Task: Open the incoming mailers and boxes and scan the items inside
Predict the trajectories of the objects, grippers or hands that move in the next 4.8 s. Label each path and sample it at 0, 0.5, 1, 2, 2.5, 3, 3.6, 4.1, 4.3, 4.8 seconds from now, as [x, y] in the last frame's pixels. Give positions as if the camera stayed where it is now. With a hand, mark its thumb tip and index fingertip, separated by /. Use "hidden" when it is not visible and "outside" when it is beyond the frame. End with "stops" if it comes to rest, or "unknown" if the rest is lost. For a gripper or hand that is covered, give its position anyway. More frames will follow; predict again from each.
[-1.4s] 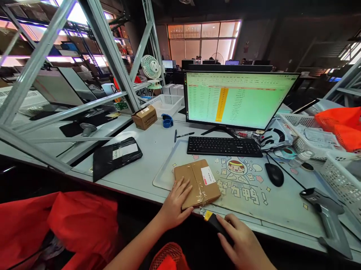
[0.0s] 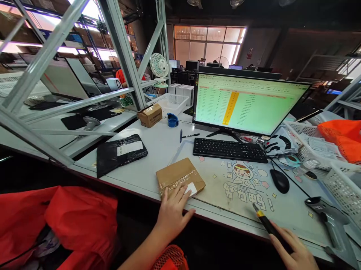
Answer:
flat brown cardboard shipping box with white label: [179, 180] [167, 183] [167, 185] [198, 197] [204, 197] [219, 198] [220, 202] [216, 198] [219, 202] [224, 214]
black and yellow utility knife: hidden [217, 216] [192, 208] [198, 207] [228, 200] [304, 219] [280, 217] stops
left hand: [185, 201]/[187, 188] [175, 205]/[169, 190] [166, 210]/[166, 191] [192, 231]/[186, 212] [199, 226]/[192, 213] [212, 223]/[204, 209] [217, 192]/[211, 188] [204, 163]/[200, 168] [202, 166]/[201, 167] [222, 200]/[223, 185]

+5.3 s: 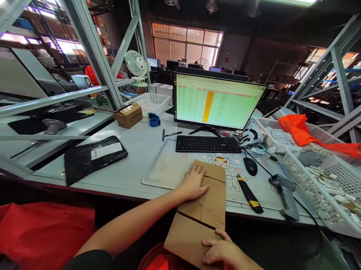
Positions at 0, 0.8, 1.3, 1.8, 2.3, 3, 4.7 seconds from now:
flat brown cardboard shipping box with white label: [202, 206] [204, 199] [204, 194] [208, 196] [193, 195] [227, 192] [147, 163]
glossy cream product box: hidden hidden hidden [210, 199] [210, 199] hidden [217, 192]
left hand: [208, 187]/[205, 170] [211, 176]/[206, 179] [207, 192]/[203, 166] [198, 193]/[203, 167] [163, 177]/[165, 182] [226, 174]/[233, 181] [165, 192]/[173, 184]

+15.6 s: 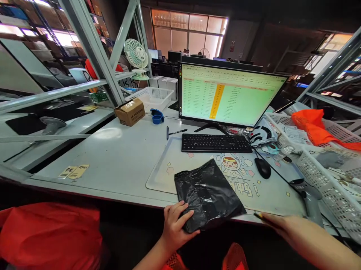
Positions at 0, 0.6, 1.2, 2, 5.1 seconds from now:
black and yellow utility knife: hidden [201, 171] [267, 183] [266, 189] [266, 189]
black plastic mailer bag: [208, 195] [214, 190] [212, 185] [203, 221] outside
left hand: [201, 228]/[196, 212] [206, 207]/[204, 191] [215, 188]/[212, 177] [160, 208]/[148, 220] unknown

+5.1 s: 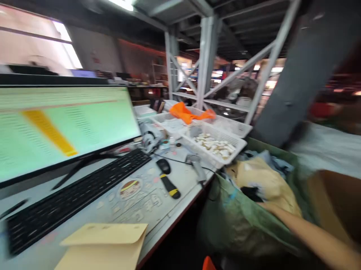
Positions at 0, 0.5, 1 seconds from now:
right hand: [252, 195]/[261, 209] [215, 166]/[222, 167] unknown

